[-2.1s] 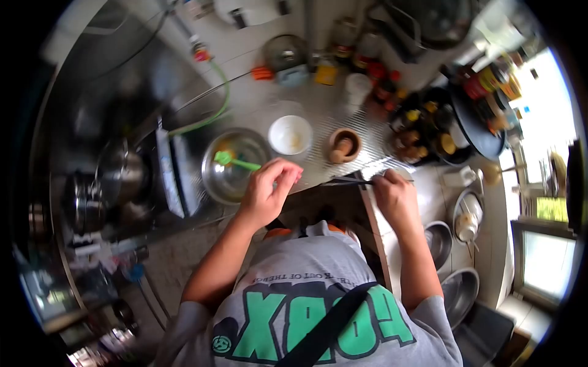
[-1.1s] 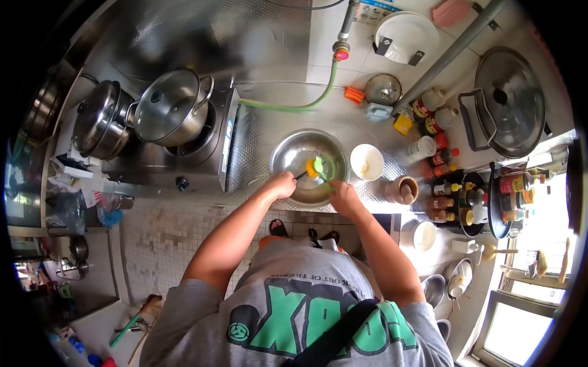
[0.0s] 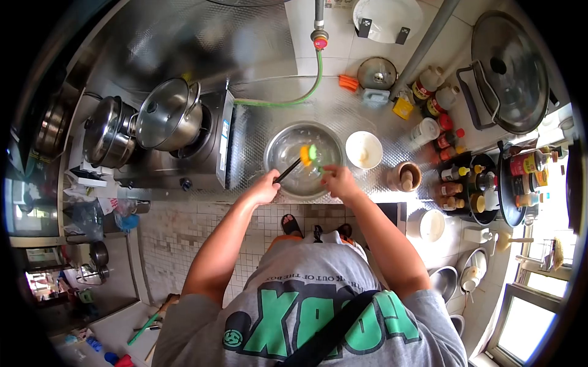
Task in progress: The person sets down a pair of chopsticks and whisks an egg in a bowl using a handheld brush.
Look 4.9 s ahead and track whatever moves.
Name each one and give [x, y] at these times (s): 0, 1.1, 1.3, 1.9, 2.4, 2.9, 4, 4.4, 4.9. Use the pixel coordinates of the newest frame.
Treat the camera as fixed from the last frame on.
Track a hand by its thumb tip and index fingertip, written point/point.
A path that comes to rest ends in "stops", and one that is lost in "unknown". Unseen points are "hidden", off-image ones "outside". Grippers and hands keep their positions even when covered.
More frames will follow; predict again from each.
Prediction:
pair of black chopsticks: [289, 170] [294, 167] [295, 170] [292, 168] [290, 166] [292, 172] [288, 166] [299, 160] [402, 187]
green-handled sponge brush: [320, 165] [308, 181] [320, 170] [309, 178] [307, 177] [311, 177] [307, 176] [313, 162] [313, 162]
left hand: [279, 182]/[279, 182] [278, 174]/[275, 188] [281, 177]/[278, 184] [277, 174]/[273, 184] [277, 181]/[275, 175] [279, 180]/[277, 182] [274, 177]/[272, 176] [277, 182]/[281, 184] [381, 201]/[378, 203]
right hand: [326, 176]/[323, 168] [317, 186]/[315, 183] [322, 178]/[323, 174] [315, 185]/[313, 180] [317, 183]/[312, 178] [316, 184]/[314, 181] [316, 183]/[310, 178] [316, 171]/[322, 154] [441, 166]/[431, 170]

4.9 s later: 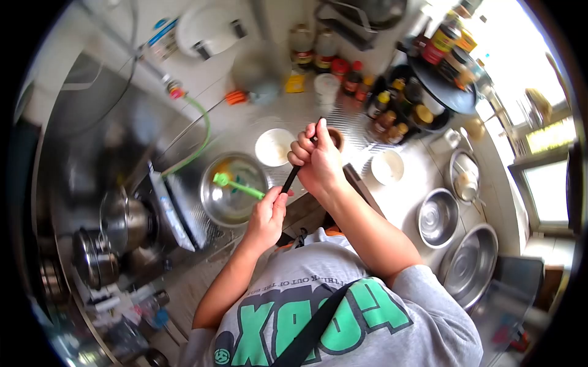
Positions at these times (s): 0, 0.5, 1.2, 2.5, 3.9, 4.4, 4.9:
pair of black chopsticks: [296, 169] [451, 187] [486, 201] stops
green-handled sponge brush: [240, 187] [240, 187] [240, 187] [240, 187] [286, 163] [287, 157] [237, 183]
white bowl with green leaf pattern: [275, 148] [275, 148] [275, 148] [275, 148] [276, 148] [279, 145] [224, 181]
left hand: [285, 194]/[289, 196] [410, 201]/[415, 187] [375, 184]/[374, 181] [230, 212]/[230, 212] [251, 150]/[247, 148] [256, 138]/[255, 135] [200, 183]/[200, 181]
right hand: [323, 120]/[311, 134] [490, 180]/[480, 176] [491, 197]/[488, 202] [324, 170]/[338, 158] [296, 178]/[294, 165] [300, 180]/[299, 167] [256, 193]/[248, 183]

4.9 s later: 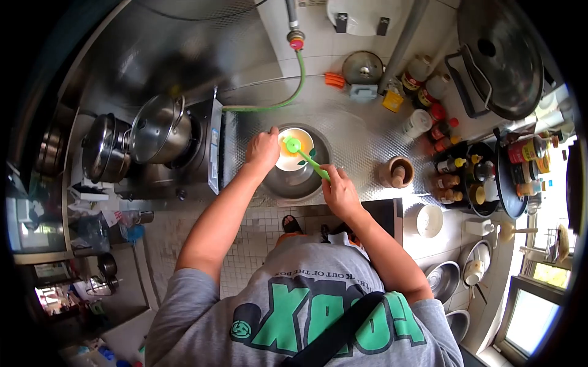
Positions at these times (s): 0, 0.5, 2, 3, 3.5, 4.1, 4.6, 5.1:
green-handled sponge brush: [310, 161] [315, 171] [484, 243] stops
white bowl with green leaf pattern: [293, 150] [299, 159] [464, 243] [462, 236] stops
left hand: [272, 140]/[272, 136] [278, 159]/[275, 159] [467, 239]/[465, 236] [465, 232]/[462, 229] stops
right hand: [326, 181]/[324, 168] [332, 190]/[334, 180] [500, 236]/[492, 242] [497, 239]/[495, 233] [497, 238]/[495, 233] [498, 238]/[495, 234] [497, 239]/[494, 234] [494, 242]/[492, 238]

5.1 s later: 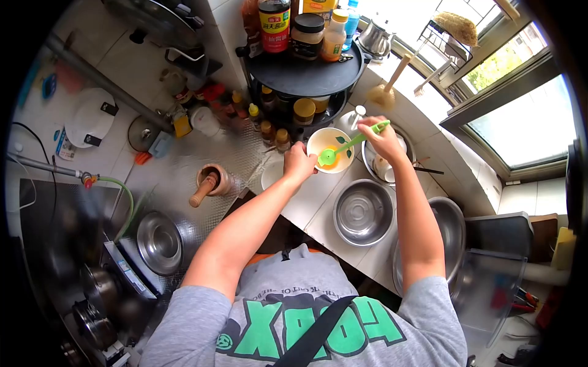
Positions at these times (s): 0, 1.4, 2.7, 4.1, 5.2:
green-handled sponge brush: [353, 142] [141, 273] [150, 255] [153, 252] [147, 250]
white bowl with green leaf pattern: [330, 150] [139, 265] [141, 250] [148, 247] [141, 251]
left hand: [313, 153]/[309, 154] [134, 276]/[131, 271] [133, 257]/[130, 249] [141, 257]/[142, 249] [134, 259]/[132, 251]
right hand: [359, 128]/[357, 126] [156, 275]/[147, 269] [154, 252]/[155, 251] [157, 247]/[159, 248] [147, 241]/[153, 241]

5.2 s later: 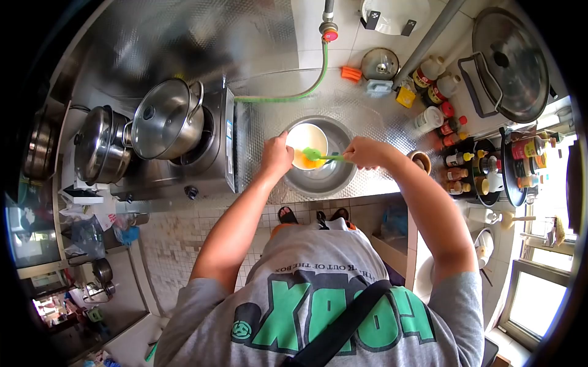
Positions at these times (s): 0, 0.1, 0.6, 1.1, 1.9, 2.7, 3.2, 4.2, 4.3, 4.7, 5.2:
green-handled sponge brush: [332, 158] [338, 142] [330, 159] [338, 162] [334, 153] [334, 153] [333, 145] [325, 156] [322, 159] [333, 134] [328, 145]
white bowl with green leaf pattern: [306, 147] [309, 152] [301, 144] [318, 146] [320, 158] [310, 146] [307, 144] [306, 135] [306, 136] [309, 145] [304, 141]
left hand: [288, 145]/[289, 135] [291, 151]/[293, 141] [284, 144]/[286, 138] [303, 158]/[295, 143] [311, 148]/[315, 140] [296, 149]/[298, 129] [294, 150]/[294, 130] [290, 127]/[290, 118] [289, 130]/[289, 122] [293, 136]/[292, 132] [287, 130]/[289, 126]
right hand: [349, 154]/[348, 159] [354, 144]/[352, 144] [345, 164]/[348, 169] [328, 161]/[334, 151] [346, 160]/[333, 135] [349, 156]/[344, 154] [346, 148]/[342, 146] [335, 160]/[334, 157] [321, 160]/[317, 161] [338, 142]/[333, 134] [333, 153]/[328, 150]

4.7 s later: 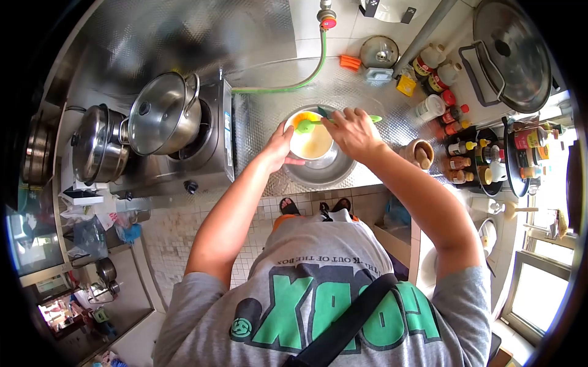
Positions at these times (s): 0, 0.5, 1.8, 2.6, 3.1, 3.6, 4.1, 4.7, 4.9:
green-handled sponge brush: [334, 122] [328, 134] [323, 146] [344, 151] [356, 158] [395, 166] [411, 169] [426, 185] [457, 206]
white bowl with green leaf pattern: [310, 135] [304, 131] [301, 136] [326, 136] [338, 144] [382, 146] [400, 148] [413, 163] [440, 187]
wooden pestle: [422, 157] [422, 157] [422, 157] [437, 155] [446, 154] [466, 208] [468, 207] [443, 158] [443, 158]
left hand: [292, 126]/[292, 121] [287, 120]/[288, 115] [288, 123]/[289, 119] [316, 134]/[316, 129] [331, 144]/[327, 138] [377, 143]/[371, 136] [397, 142]/[391, 135] [409, 155]/[401, 147] [439, 177]/[432, 167]
right hand: [340, 131]/[334, 122] [335, 142]/[329, 139] [331, 145]/[333, 148] [421, 145]/[422, 134] [444, 155]/[445, 147] [472, 210]/[470, 210] [475, 215]/[472, 213] [461, 179]/[456, 176] [461, 234]/[460, 213]

